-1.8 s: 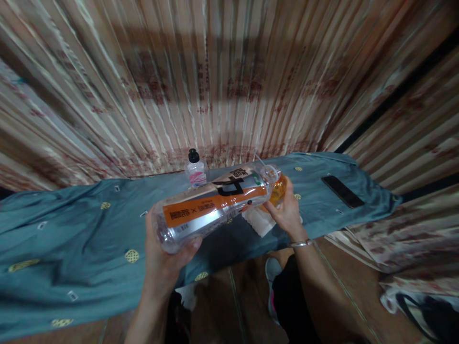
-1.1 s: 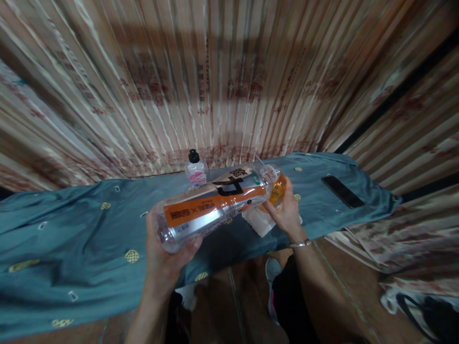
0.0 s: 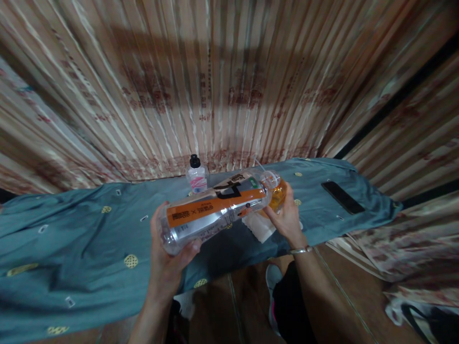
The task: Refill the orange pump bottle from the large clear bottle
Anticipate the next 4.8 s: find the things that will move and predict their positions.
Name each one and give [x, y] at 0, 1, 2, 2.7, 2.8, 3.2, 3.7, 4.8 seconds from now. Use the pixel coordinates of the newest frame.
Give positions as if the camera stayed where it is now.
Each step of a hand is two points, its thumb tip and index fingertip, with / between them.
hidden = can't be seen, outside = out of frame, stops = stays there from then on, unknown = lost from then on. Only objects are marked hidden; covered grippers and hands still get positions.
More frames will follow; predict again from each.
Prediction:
left hand: [199, 235]/[168, 203] [209, 237]/[166, 200] [207, 241]/[171, 204] stops

